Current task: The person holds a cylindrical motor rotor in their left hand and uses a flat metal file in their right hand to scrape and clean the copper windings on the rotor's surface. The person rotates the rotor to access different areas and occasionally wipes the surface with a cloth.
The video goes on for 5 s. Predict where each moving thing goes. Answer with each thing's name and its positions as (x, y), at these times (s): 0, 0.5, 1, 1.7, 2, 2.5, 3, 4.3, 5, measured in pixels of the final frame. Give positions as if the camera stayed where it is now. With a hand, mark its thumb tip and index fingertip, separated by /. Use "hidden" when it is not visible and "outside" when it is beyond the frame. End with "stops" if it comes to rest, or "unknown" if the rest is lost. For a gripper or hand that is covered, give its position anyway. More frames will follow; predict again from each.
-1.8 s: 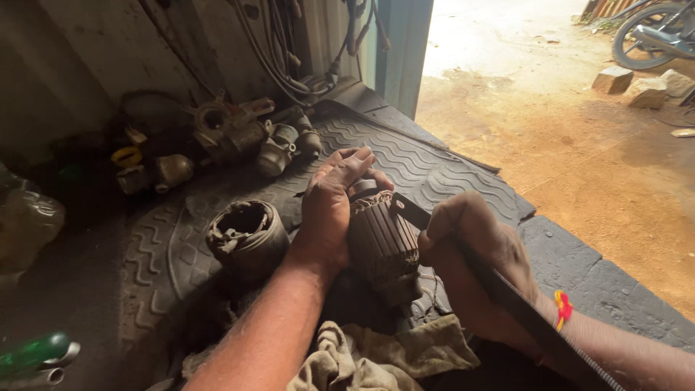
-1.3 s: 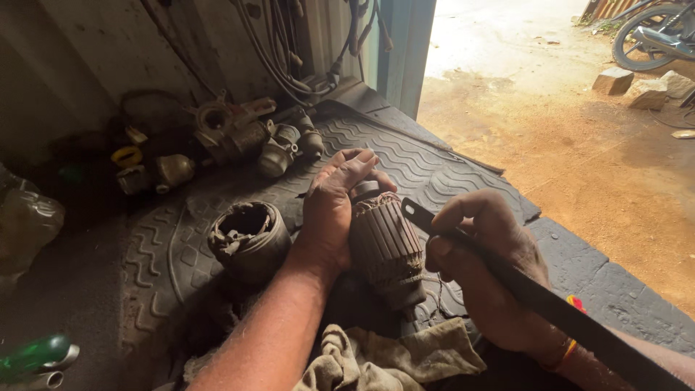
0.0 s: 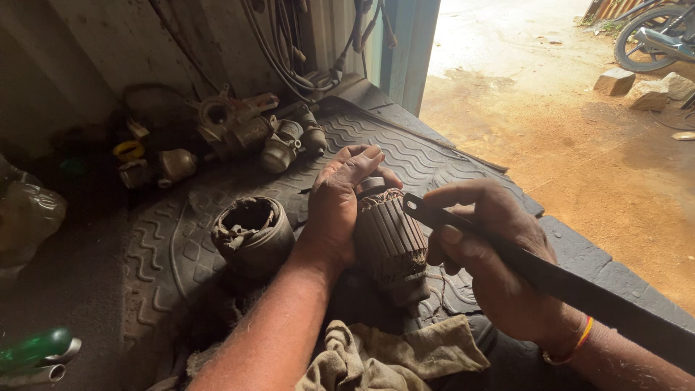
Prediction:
flat metal hacksaw blade: (548, 278) (549, 261) (559, 261) (564, 256) (554, 267) (558, 264) (540, 306) (512, 314) (548, 260)
right hand: (450, 231)/(434, 205) (456, 224)/(430, 212) (479, 224)/(447, 206) (490, 235)/(458, 220) (457, 227)/(438, 217) (475, 235)/(450, 221) (452, 240)/(441, 231) (446, 246)/(433, 231) (458, 229)/(439, 218)

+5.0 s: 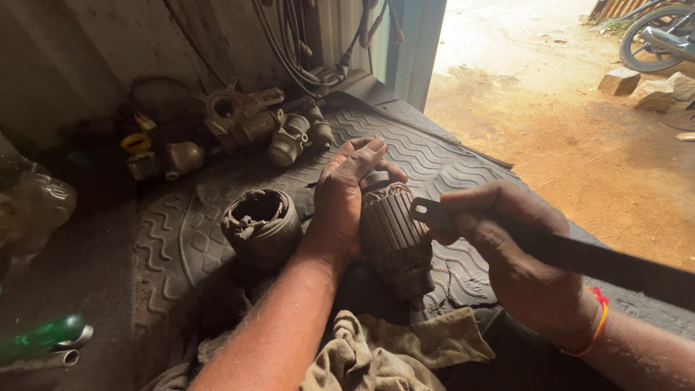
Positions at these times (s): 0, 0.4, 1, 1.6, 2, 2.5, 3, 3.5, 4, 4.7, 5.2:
flat metal hacksaw blade: (554, 251) (561, 226) (561, 268) (567, 272) (564, 277) (578, 272) (555, 304) (560, 301) (563, 297) (572, 266) (572, 264)
right hand: (466, 222)/(447, 211) (480, 208)/(452, 201) (459, 228)/(449, 209) (472, 227)/(461, 211) (470, 235)/(455, 223) (499, 236)/(483, 222) (467, 246)/(458, 236) (473, 241)/(464, 232) (467, 233)/(460, 226) (468, 221)/(462, 206) (456, 220)/(449, 211)

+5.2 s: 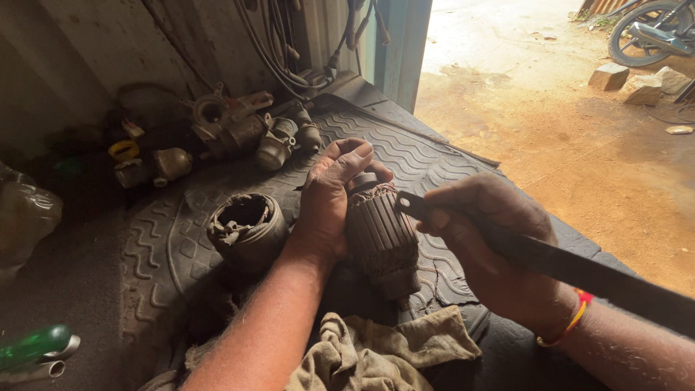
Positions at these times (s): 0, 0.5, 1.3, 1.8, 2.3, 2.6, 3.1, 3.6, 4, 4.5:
flat metal hacksaw blade: (546, 260) (555, 261) (470, 285) (480, 339) stops
dirty beige cloth rag: (378, 351) (378, 351) (378, 351) (344, 363) (393, 234) (422, 233) (423, 233) (453, 231) stops
right hand: (439, 219)/(432, 211) (454, 234)/(444, 221) (487, 255)/(456, 247) (394, 388)/(342, 382) (398, 244)/(389, 234) (423, 212)/(424, 201) (422, 197)/(428, 196) (432, 203)/(435, 187) (418, 194)/(419, 184) (413, 218)/(413, 213)

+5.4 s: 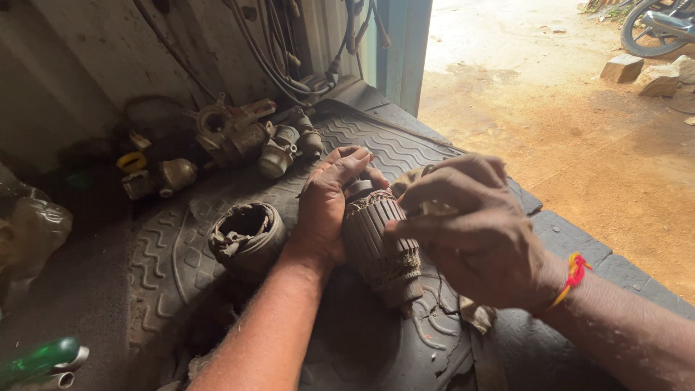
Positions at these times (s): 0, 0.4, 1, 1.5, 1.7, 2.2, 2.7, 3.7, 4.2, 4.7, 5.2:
cylindrical motor rotor: (382, 240) (382, 239) (373, 247) (381, 254) (384, 256) (385, 251) (381, 229) (382, 251) (375, 238) (378, 243) (378, 243)
flat metal hacksaw blade: (488, 353) (488, 353) (488, 353) (488, 353) (488, 353) (488, 353) (488, 353) (488, 353) (488, 353) (477, 319) (495, 272)
dirty beige cloth rag: (445, 215) (446, 219) (381, 221) (395, 234) (397, 230) (408, 228) (325, 298) (361, 241) (367, 360) stops
right hand: (417, 235)/(391, 234) (434, 203)/(431, 202) (394, 229)/(383, 194) (406, 220)/(406, 215) (406, 222)/(398, 204) (417, 215)/(422, 191) (362, 360)/(338, 341) (411, 237)/(391, 218) (392, 293)/(385, 273) (441, 276)/(457, 248) (500, 169)/(473, 166)

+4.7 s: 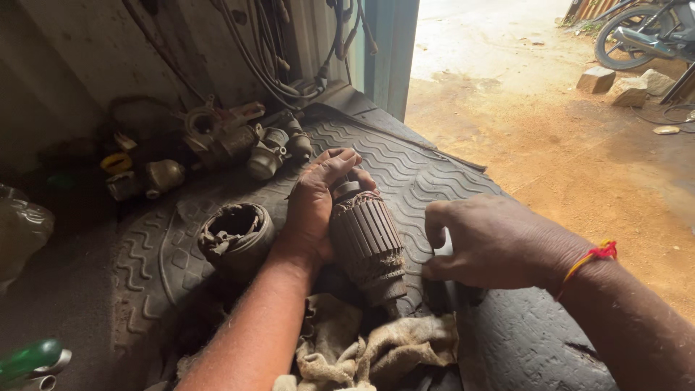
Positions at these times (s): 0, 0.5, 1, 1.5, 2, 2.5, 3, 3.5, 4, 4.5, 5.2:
cylindrical motor rotor: (367, 240) (368, 241) (369, 240) (371, 238) (369, 239) (370, 238) (370, 237) (370, 239) (370, 239) (383, 227) (396, 213)
flat metal hacksaw blade: (462, 310) (478, 266) (433, 267) (418, 288) (421, 290) (425, 285) (424, 285) (427, 288) (431, 280) (431, 287) (431, 287)
left hand: (347, 153)/(352, 156) (347, 153)/(352, 156) (350, 154)/(353, 153) (351, 154)/(356, 152) (349, 155)/(354, 154) (350, 155)/(353, 154) (350, 154)/(355, 153) (349, 153)/(354, 153) (349, 153)/(352, 154) (357, 115)/(356, 100) (326, 115)/(369, 116)
right hand: (427, 271)/(442, 245) (482, 170)/(457, 167) (445, 218)/(437, 202) (406, 228)/(379, 220) (409, 253)/(388, 252) (416, 224)/(400, 229) (417, 236)/(393, 240) (408, 241)/(387, 247) (410, 203)/(406, 185) (390, 265)/(379, 183) (399, 270)/(383, 181)

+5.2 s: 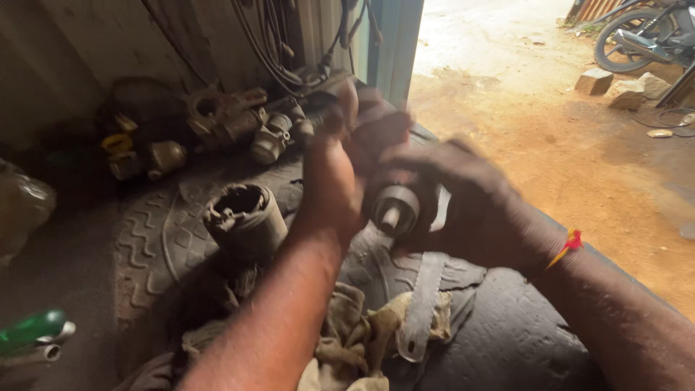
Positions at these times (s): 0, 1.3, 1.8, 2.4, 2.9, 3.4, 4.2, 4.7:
cylindrical motor rotor: (400, 195) (375, 224) (374, 217) (373, 219) (366, 217) (364, 219) (356, 219) (357, 221)
flat metal hacksaw blade: (431, 272) (431, 272) (431, 272) (445, 264) (488, 259) (546, 116) (539, 110) (489, 130)
left hand: (335, 96)/(375, 101) (364, 136)/(389, 149) (357, 134)/(372, 159) (352, 125)/(377, 161) (335, 128)/(364, 160) (335, 132)/(363, 162) (326, 134)/(355, 157) (319, 130)/(356, 155)
right hand: (400, 252)/(388, 164) (388, 205)/(365, 203) (444, 200)/(440, 191) (461, 219)/(441, 213) (463, 195)/(470, 195) (506, 141)/(510, 114) (444, 179)/(427, 175) (441, 210)/(422, 216)

